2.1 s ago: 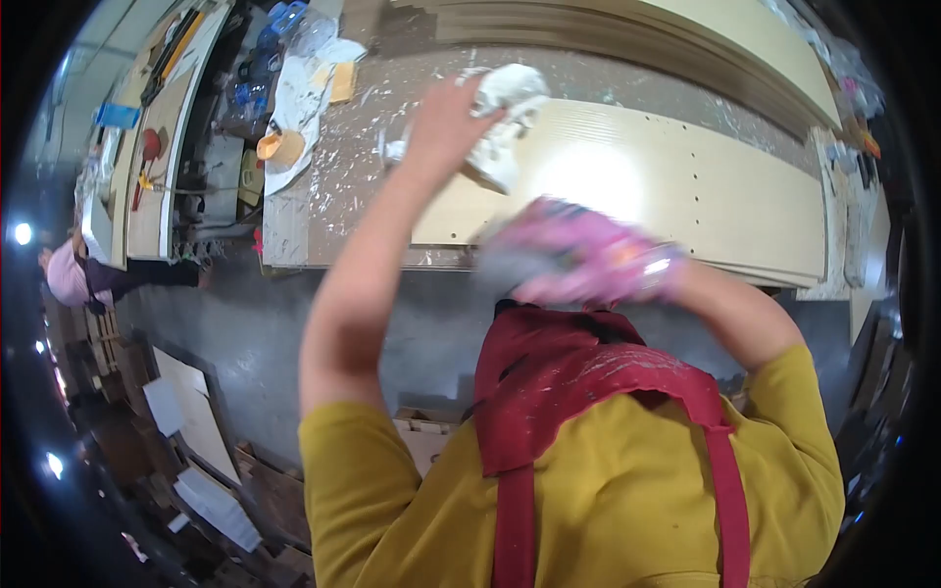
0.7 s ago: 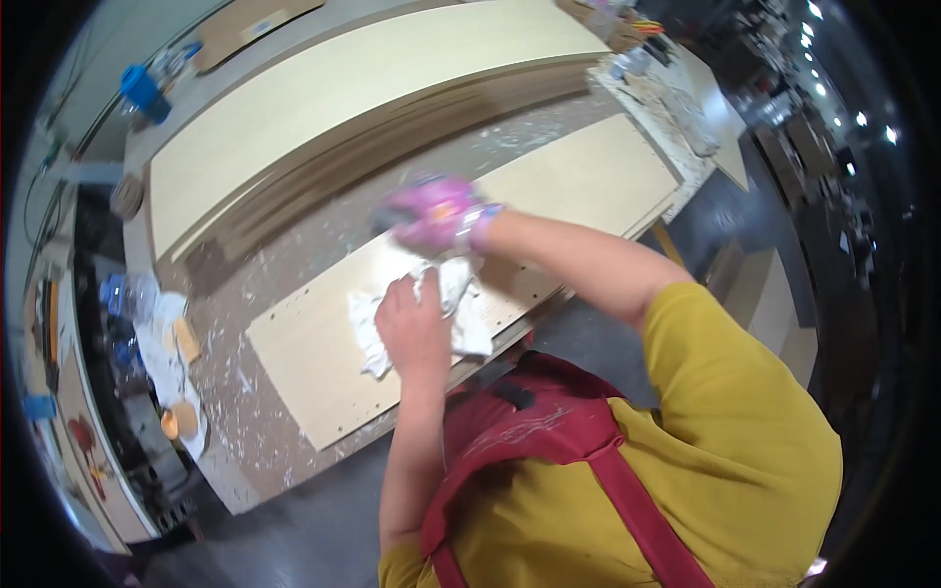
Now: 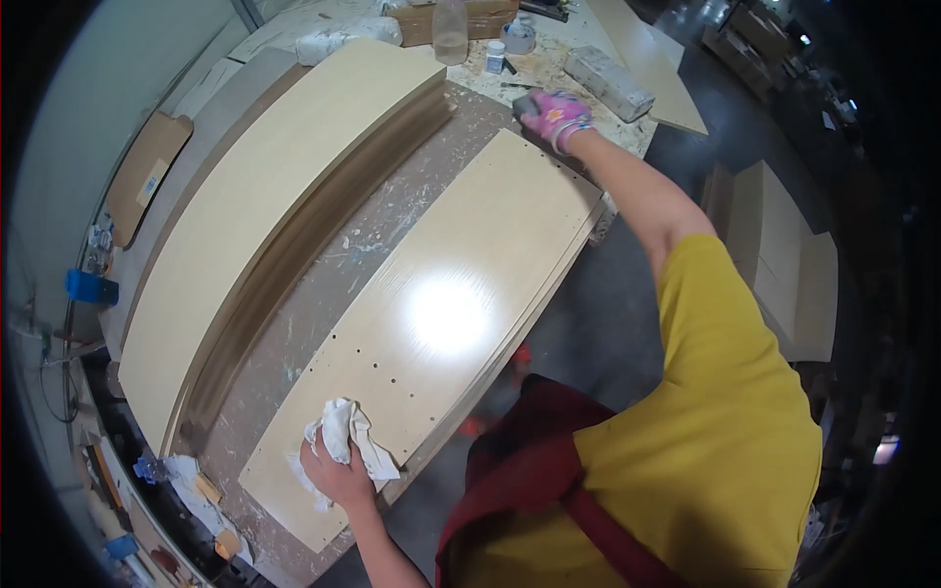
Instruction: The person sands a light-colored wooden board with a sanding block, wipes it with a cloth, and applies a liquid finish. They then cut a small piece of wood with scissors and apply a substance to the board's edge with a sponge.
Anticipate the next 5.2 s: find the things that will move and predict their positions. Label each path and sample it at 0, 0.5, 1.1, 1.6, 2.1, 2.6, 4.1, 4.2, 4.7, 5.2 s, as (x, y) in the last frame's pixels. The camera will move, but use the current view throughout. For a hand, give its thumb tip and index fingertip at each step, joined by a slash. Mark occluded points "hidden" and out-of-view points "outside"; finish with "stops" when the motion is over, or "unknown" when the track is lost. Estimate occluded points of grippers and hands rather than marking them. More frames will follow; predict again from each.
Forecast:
white cloth: (350, 441) (258, 475) (222, 505) (283, 587) (232, 528) (496, 261) (482, 253) (480, 255) (477, 252) (482, 244)
gray sanding block: (525, 109) (532, 123) (575, 94) (662, 136) (628, 158) (610, 218) (514, 135) (541, 154) (606, 176) (624, 181)
light wooden board with drilled holes: (434, 323) (429, 344) (428, 349) (461, 372) (429, 331) stops
left hand: (347, 443)/(313, 427) (241, 478)/(244, 485) (209, 510)/(209, 496) (249, 586)/(234, 576) (222, 529)/(225, 537) (490, 253)/(481, 221) (472, 249)/(463, 217) (470, 246)/(462, 217) (467, 252)/(458, 221) (469, 238)/(467, 204)
right hand: (526, 115)/(534, 102) (534, 102)/(522, 98) (590, 81)/(572, 79) (629, 139)/(634, 131) (639, 144)/(621, 146) (611, 229)/(606, 191) (519, 150)/(518, 124) (545, 175)/(539, 140) (606, 194)/(600, 161) (625, 199)/(624, 157)

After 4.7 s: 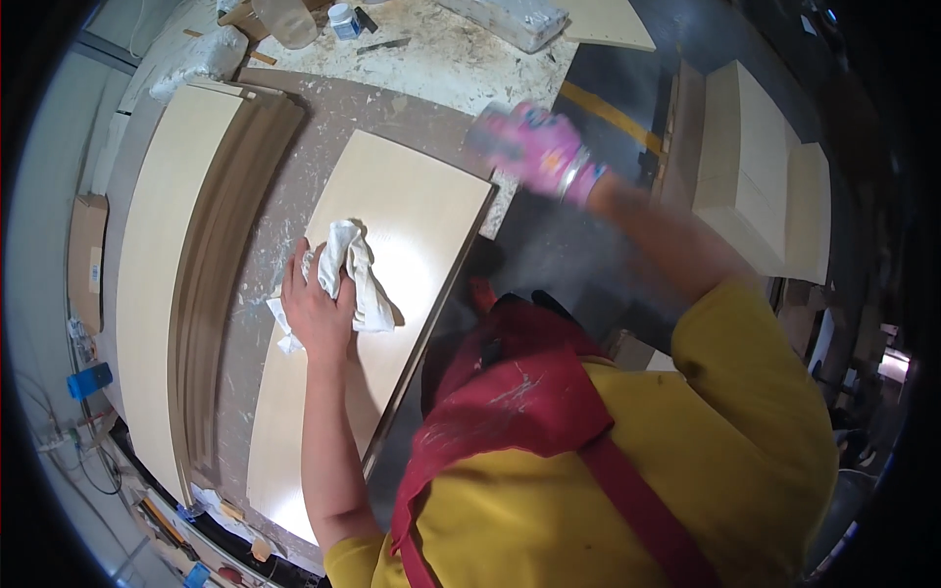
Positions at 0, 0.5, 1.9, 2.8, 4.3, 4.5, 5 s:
white cloth: (353, 276) (349, 273) (266, 480) (321, 469) (268, 387) (441, 276) (342, 532)
gray sanding block: (493, 140) (503, 156) (347, 565) (247, 505) (494, 84) (469, 95) (448, 98)
light wooden board with drilled holes: (368, 316) (368, 316) (368, 316) (368, 316) (368, 316) (368, 316) (361, 340)
left hand: (342, 279)/(324, 250) (335, 270)/(320, 239) (272, 485)/(242, 470) (322, 448)/(312, 435) (271, 383)/(251, 385) (465, 246)/(439, 248) (327, 538)/(331, 537)
right hand: (496, 163)/(482, 122) (508, 181)/(499, 122) (365, 566)/(343, 564) (257, 510)/(250, 504) (477, 62)/(479, 53) (487, 77)/(462, 80) (465, 77)/(449, 83)

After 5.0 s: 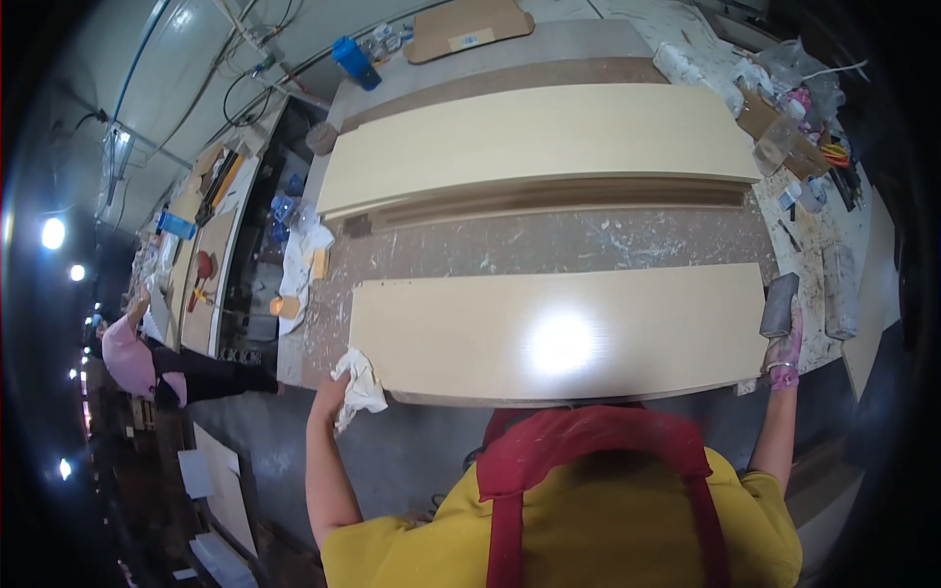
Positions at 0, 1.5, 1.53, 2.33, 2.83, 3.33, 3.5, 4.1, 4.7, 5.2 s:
white cloth: (357, 385) (294, 280) (290, 274) (591, 214) (508, 182) (336, 295) (429, 284) (578, 353) (417, 375) (344, 398)
gray sanding block: (779, 304) (725, 95) (725, 95) (746, 131) (750, 130) (767, 320) (751, 315) (749, 317) (753, 305) (752, 317)
light wooden board with drilled holes: (562, 332) (531, 163) (531, 161) (531, 150) (545, 111) stops
left hand: (347, 373)/(341, 373) (277, 243)/(294, 242) (277, 236)/(290, 236) (631, 233)/(647, 204) (494, 183)/(502, 150) (334, 283)/(333, 291) (446, 283)/(431, 268) (573, 374)/(582, 344) (395, 360)/(398, 353) (352, 396)/(345, 394)
right hand: (799, 308)/(787, 297) (728, 96)/(732, 104) (727, 95)/(735, 103) (745, 130)/(752, 119) (770, 123)/(759, 113) (774, 323)/(776, 308) (752, 318)/(762, 296) (750, 318)/(759, 291) (757, 305)/(760, 281) (752, 324)/(757, 298)

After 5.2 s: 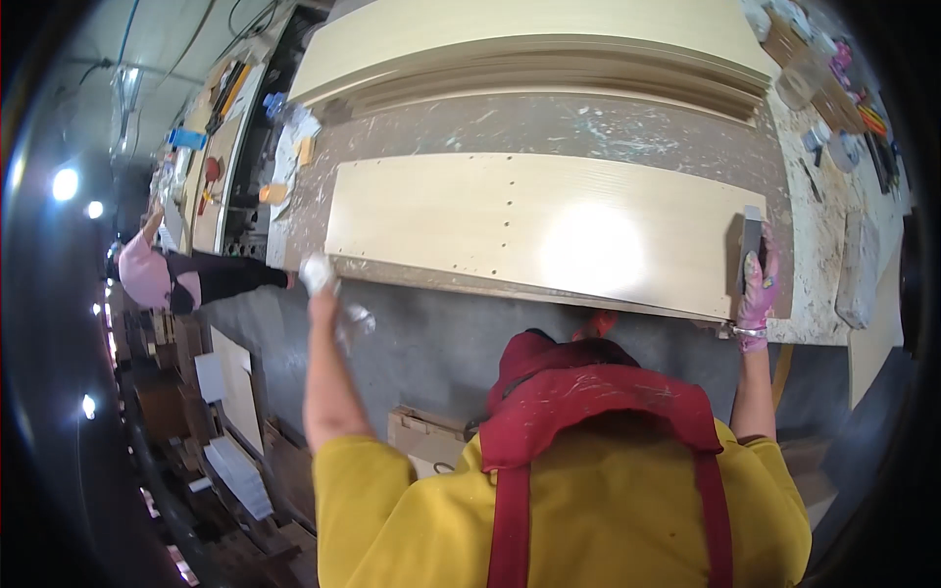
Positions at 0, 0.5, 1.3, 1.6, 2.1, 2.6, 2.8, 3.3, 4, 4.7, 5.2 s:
white cloth: (324, 282) (441, 171) (760, 318) (710, 398) (660, 211) (668, 209) (666, 208) (659, 206) (686, 201) (547, 167) (457, 155)
gray sanding block: (751, 247) (808, 300) (779, 444) (768, 434) (747, 283) (767, 217) (767, 258) (752, 323) (771, 290) (658, 274) (554, 263)
light wooden board with drilled holes: (551, 228) (655, 231) stops
left hand: (330, 281)/(326, 279) (437, 164)/(429, 137) (775, 293)/(776, 290) (693, 406)/(712, 404) (670, 218)/(681, 192) (673, 218)/(686, 192) (669, 218)/(682, 191) (664, 213)/(676, 187) (676, 197)/(685, 173) (672, 203)/(683, 185) (465, 141)/(455, 130)
right hand: (750, 254)/(761, 227) (817, 297)/(826, 286) (784, 447)/(791, 439) (777, 440)/(783, 430) (740, 294)/(767, 273) (755, 227)/(779, 212) (752, 269)/(775, 247) (738, 332)/(769, 309) (735, 277)/(772, 281) (653, 262)/(666, 259) (535, 290)/(558, 259)

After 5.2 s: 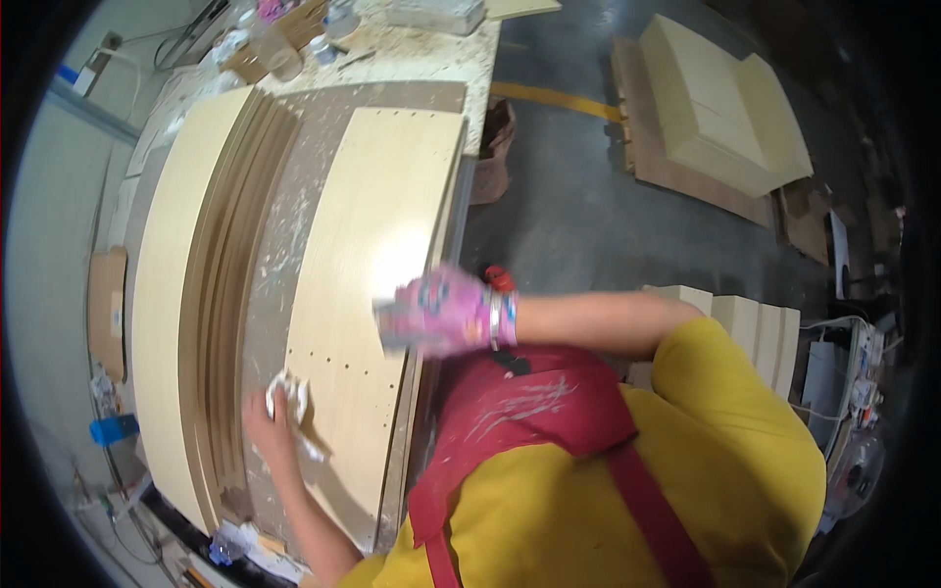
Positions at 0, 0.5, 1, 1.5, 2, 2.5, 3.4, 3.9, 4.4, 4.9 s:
white cloth: (291, 404) (297, 451) (305, 490) (300, 497) (380, 451) (363, 445) (362, 429) (363, 434) (342, 453) (396, 216)
gray sanding block: (391, 325) (380, 334) (399, 420) (399, 554) (340, 542) (300, 524) (292, 325) (342, 130) (419, 53) (471, 84)
left hand: (277, 392)/(268, 399) (285, 448)/(275, 449) (316, 493)/(288, 479) (296, 486)/(276, 479) (365, 399)/(347, 387) (370, 398)/(334, 401) (363, 424)/(346, 406) (363, 435)/(342, 420) (326, 453)/(316, 455) (412, 212)/(401, 187)
right hand: (420, 347)/(384, 320) (404, 372)/(382, 344) (436, 422)/(391, 427) (417, 554)/(391, 554) (346, 542)/(330, 536) (309, 519)/(290, 521) (309, 340)/(295, 326) (350, 144)/(336, 133) (415, 62)/(415, 39) (471, 73)/(467, 65)

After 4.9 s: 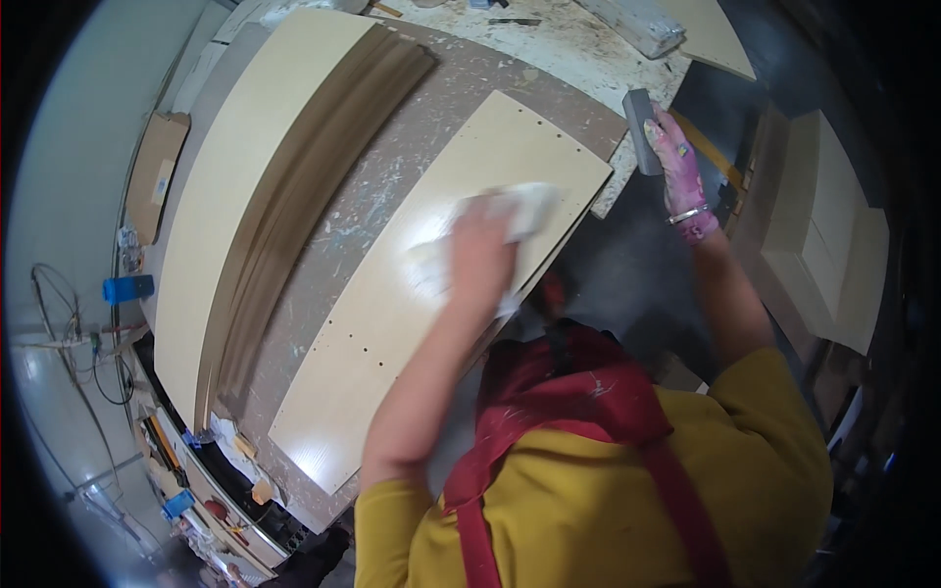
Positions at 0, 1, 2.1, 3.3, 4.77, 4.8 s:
white cloth: (493, 235) (350, 357) (538, 151) (480, 340) (646, 299) (649, 293)
gray sanding block: (643, 131) (512, 125) (585, 114) (573, 101) (472, 69) (472, 69)
left hand: (510, 238)/(512, 205) (343, 346)/(322, 338) (561, 150)/(556, 115) (471, 356)/(470, 332) (344, 336)/(324, 312) (342, 336)/(321, 313)
right hand: (650, 124)/(648, 104) (523, 143)/(512, 107) (600, 110)/(594, 90) (570, 86)/(573, 79) (642, 251)/(637, 258) (649, 244)/(645, 253)

